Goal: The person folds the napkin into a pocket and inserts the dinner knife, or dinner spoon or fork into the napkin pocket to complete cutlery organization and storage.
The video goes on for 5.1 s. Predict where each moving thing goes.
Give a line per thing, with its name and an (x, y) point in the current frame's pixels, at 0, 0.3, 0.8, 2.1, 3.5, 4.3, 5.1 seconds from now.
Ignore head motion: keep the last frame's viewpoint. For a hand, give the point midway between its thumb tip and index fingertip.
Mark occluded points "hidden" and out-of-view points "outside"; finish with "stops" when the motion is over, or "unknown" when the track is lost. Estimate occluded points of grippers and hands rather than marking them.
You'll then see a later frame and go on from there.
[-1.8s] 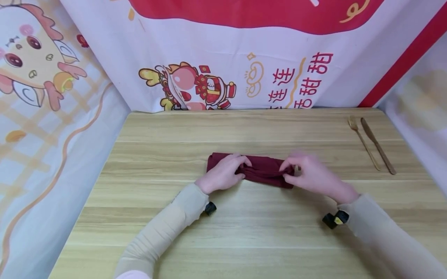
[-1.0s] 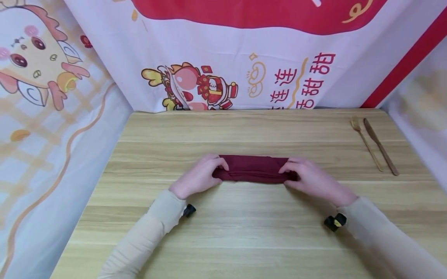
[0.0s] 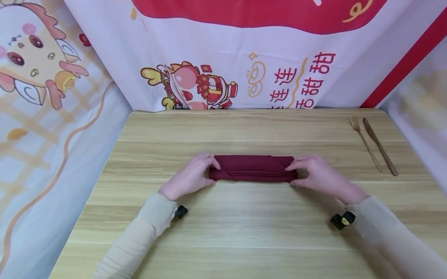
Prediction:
burgundy cloth napkin: (253, 168) (253, 169) (254, 169) (257, 176) (253, 175) (255, 170) (259, 161)
left hand: (214, 176) (215, 176) (222, 174) (239, 182) (217, 180) (217, 171) (219, 158)
right hand: (284, 177) (285, 178) (285, 176) (284, 187) (283, 184) (286, 173) (292, 160)

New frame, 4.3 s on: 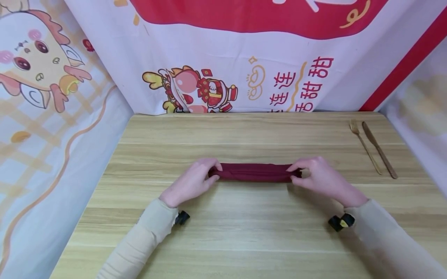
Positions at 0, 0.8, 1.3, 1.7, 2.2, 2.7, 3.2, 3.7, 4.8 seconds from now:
burgundy cloth napkin: (255, 172) (259, 163) (258, 154) (257, 150) (257, 152) (254, 162) stops
left hand: (217, 174) (219, 161) (217, 149) (218, 140) (217, 136) (218, 147) (217, 148) (216, 147) (208, 164)
right hand: (286, 175) (291, 162) (293, 149) (294, 142) (290, 138) (284, 148) (281, 149) (283, 146) (289, 156)

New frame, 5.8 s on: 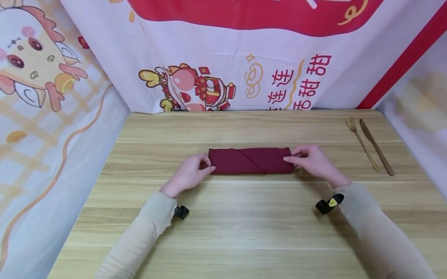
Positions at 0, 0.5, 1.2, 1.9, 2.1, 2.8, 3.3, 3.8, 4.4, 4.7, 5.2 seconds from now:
burgundy cloth napkin: (251, 161) (251, 162) (252, 161) (252, 160) (254, 162) (259, 162) (263, 162) (261, 161) (257, 157) stops
left hand: (210, 167) (208, 169) (223, 167) (231, 185) (240, 197) (252, 199) (253, 190) (252, 198) (260, 204) (267, 206) unknown
right hand: (283, 158) (285, 159) (279, 155) (270, 155) (266, 150) (268, 144) (280, 148) (272, 147) (259, 144) (254, 143) (260, 136)

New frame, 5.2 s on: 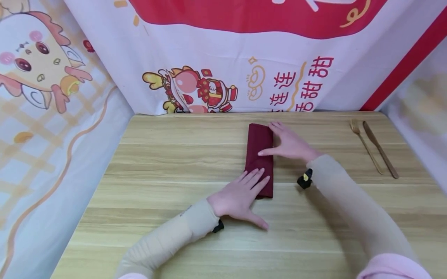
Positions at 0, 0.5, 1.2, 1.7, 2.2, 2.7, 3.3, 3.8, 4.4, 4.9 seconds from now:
gold fork: (366, 146) (366, 146) (366, 146) (366, 146) (366, 146) (365, 146) (361, 148) (359, 150) (353, 151) (336, 140)
right hand: (261, 137) (291, 126) (331, 118) (358, 119) unknown

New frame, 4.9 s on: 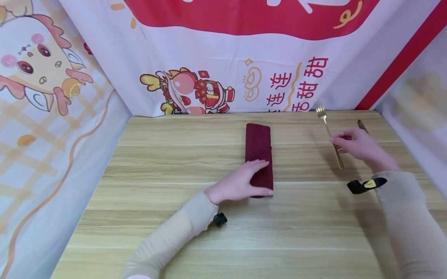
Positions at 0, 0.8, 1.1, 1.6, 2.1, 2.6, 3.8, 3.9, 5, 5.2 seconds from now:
gold fork: (331, 137) (267, 144) (255, 147) (242, 139) (234, 137) (239, 136) (245, 143) (244, 144) (244, 155) (247, 154)
left hand: (267, 177) (259, 140) (253, 139) (241, 131) (231, 125) (237, 127) (245, 137) (245, 138) (244, 149) (245, 150)
right hand: (326, 139) (265, 150) (254, 153) (250, 156) (242, 190) (243, 201) unknown

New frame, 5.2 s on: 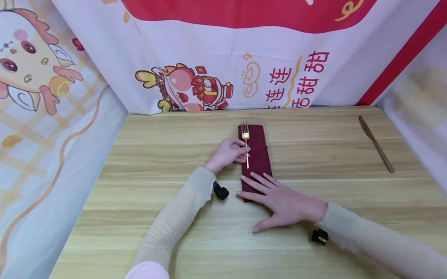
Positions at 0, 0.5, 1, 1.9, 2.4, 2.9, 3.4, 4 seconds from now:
gold fork: (247, 153) (246, 156) (246, 162) (244, 157) stops
left hand: (245, 148) (244, 154) (244, 162) (243, 157) (239, 145) (255, 159) (264, 184) (264, 191)

